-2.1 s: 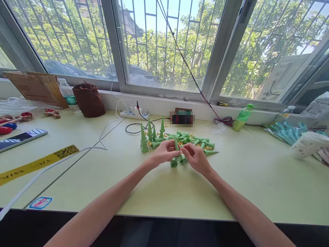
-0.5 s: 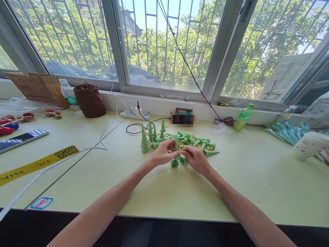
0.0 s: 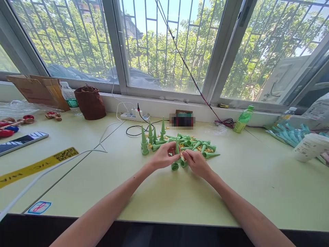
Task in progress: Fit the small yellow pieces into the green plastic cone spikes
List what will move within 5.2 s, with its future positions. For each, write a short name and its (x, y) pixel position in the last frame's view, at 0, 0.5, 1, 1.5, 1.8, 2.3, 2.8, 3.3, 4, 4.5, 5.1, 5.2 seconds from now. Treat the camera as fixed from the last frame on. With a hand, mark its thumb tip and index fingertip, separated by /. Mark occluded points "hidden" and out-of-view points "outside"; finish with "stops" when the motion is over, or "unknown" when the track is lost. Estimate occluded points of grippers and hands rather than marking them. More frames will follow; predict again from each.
right hand: (183, 152)/(188, 162) (181, 154)/(182, 153) (181, 156)/(181, 154) (181, 154)/(184, 160) (181, 154)/(186, 161) (184, 152)/(188, 161) (184, 151)/(189, 161) (183, 153)/(180, 151) (183, 152)/(187, 162) (185, 150)/(186, 158) (185, 150)/(189, 160) (185, 149)/(192, 160)

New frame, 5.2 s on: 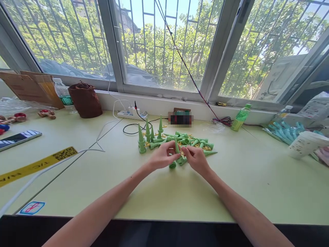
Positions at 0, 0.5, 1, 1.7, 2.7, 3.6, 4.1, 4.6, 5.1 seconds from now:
right hand: (182, 148)/(189, 158) (184, 146)/(189, 157) (183, 148)/(180, 146) (183, 148)/(183, 155) (183, 146)/(185, 158) (182, 148)/(187, 158) (182, 148)/(188, 160) (184, 143)/(187, 155) (182, 147)/(185, 155)

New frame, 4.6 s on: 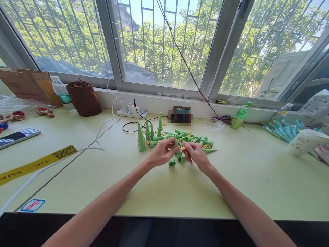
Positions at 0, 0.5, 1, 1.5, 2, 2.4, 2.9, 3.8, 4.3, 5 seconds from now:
right hand: (184, 141)/(186, 153) (181, 145)/(184, 153) (180, 146)/(183, 153) (181, 147)/(183, 154) (182, 148)/(183, 155) (183, 149)/(183, 154) (181, 148)/(183, 156) (180, 149)/(181, 152) (178, 154)/(180, 153) (178, 156)/(180, 156)

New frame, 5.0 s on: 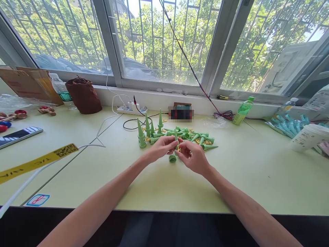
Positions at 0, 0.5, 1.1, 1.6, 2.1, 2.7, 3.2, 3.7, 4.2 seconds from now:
green plastic cone spike: (177, 143) (175, 142) (166, 139) (165, 141) (165, 143) stops
left hand: (180, 142)/(184, 144) (178, 140)/(181, 143) (168, 136)/(164, 140) (166, 140)/(166, 141) (168, 141)/(168, 141) (161, 139)/(164, 140) (157, 146)/(160, 148) (159, 140)/(159, 143) (162, 127)/(161, 129)
right hand: (178, 152)/(180, 153) (177, 151)/(178, 148) (187, 139)/(187, 140) stops

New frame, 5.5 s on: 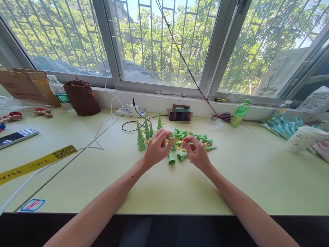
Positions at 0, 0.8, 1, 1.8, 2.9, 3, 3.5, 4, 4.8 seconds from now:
green plastic cone spike: (164, 145) (164, 146) (164, 146) (167, 147) (170, 149) stops
small yellow piece: (181, 143) (183, 144) (183, 144) (177, 146) stops
left hand: (172, 139)/(172, 138) (171, 139)/(167, 142) (169, 139)/(164, 145) (171, 136)/(163, 143) (174, 138)/(165, 145) (174, 138)/(165, 145) (175, 137)/(165, 144) (176, 138)/(172, 143) (177, 138)/(173, 141)
right hand: (184, 142)/(183, 143) (185, 141)/(185, 143) (184, 142)/(184, 143) (180, 148)/(178, 148) stops

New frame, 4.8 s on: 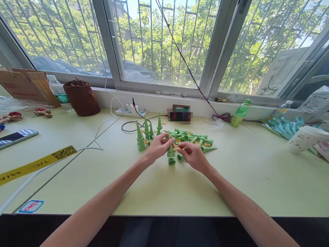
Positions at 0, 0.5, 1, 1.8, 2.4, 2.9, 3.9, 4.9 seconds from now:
right hand: (178, 149)/(177, 150) (177, 151)/(177, 149) (177, 151)/(177, 149) (178, 151)/(180, 157) (178, 150)/(183, 159) (178, 151)/(181, 157) (178, 150)/(182, 157) (177, 151)/(179, 155)

